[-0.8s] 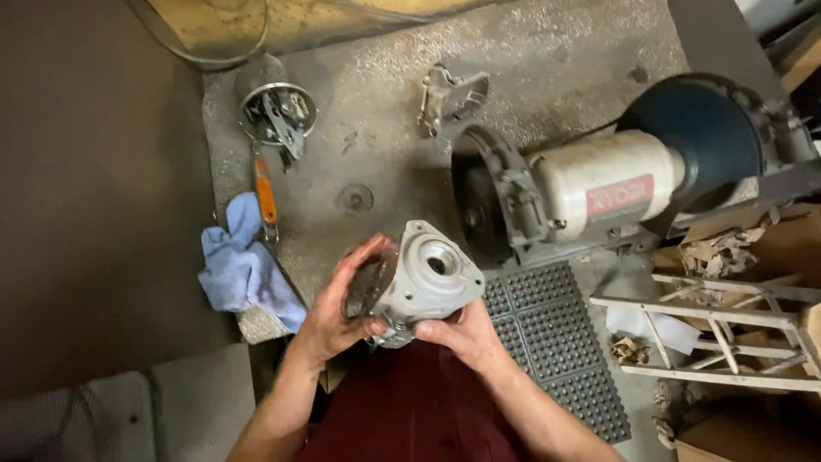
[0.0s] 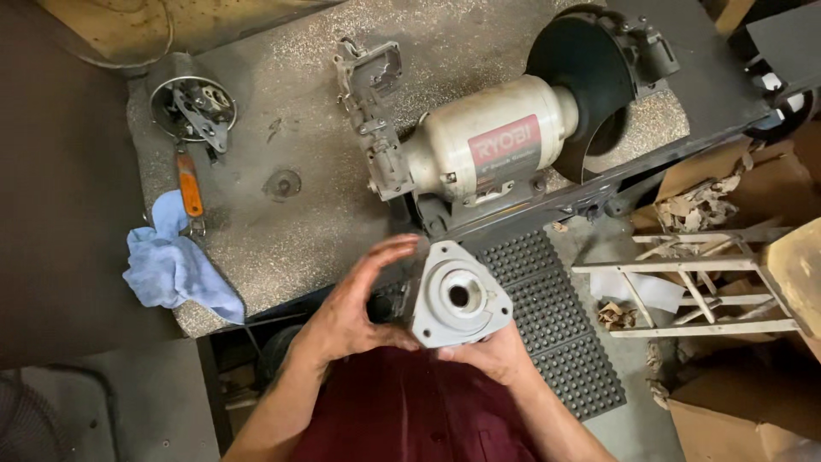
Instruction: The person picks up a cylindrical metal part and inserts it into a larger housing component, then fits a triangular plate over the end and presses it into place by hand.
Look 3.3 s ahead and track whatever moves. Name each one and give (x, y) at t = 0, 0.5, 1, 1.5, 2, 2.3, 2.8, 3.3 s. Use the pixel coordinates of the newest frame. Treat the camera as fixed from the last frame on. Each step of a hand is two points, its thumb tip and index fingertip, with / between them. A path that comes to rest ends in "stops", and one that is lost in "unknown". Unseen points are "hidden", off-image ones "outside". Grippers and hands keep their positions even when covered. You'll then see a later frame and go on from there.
gray metal housing with triangular flange: (449, 298) (470, 282) (423, 286) (405, 272) (388, 265) (396, 269) (380, 263) (374, 260)
left hand: (419, 349)/(409, 250) (363, 276)/(328, 314) (411, 331)/(404, 238) (398, 261)/(393, 228) (380, 253)/(381, 222) (386, 266)/(389, 228) (372, 255)/(375, 224) (368, 252)/(369, 224)
right hand: (443, 341)/(453, 280) (456, 322)/(469, 270) (414, 332)/(430, 261) (406, 271)/(428, 245) (389, 267)/(411, 244) (399, 278)/(420, 252) (382, 269)/(402, 246) (376, 260)/(394, 243)

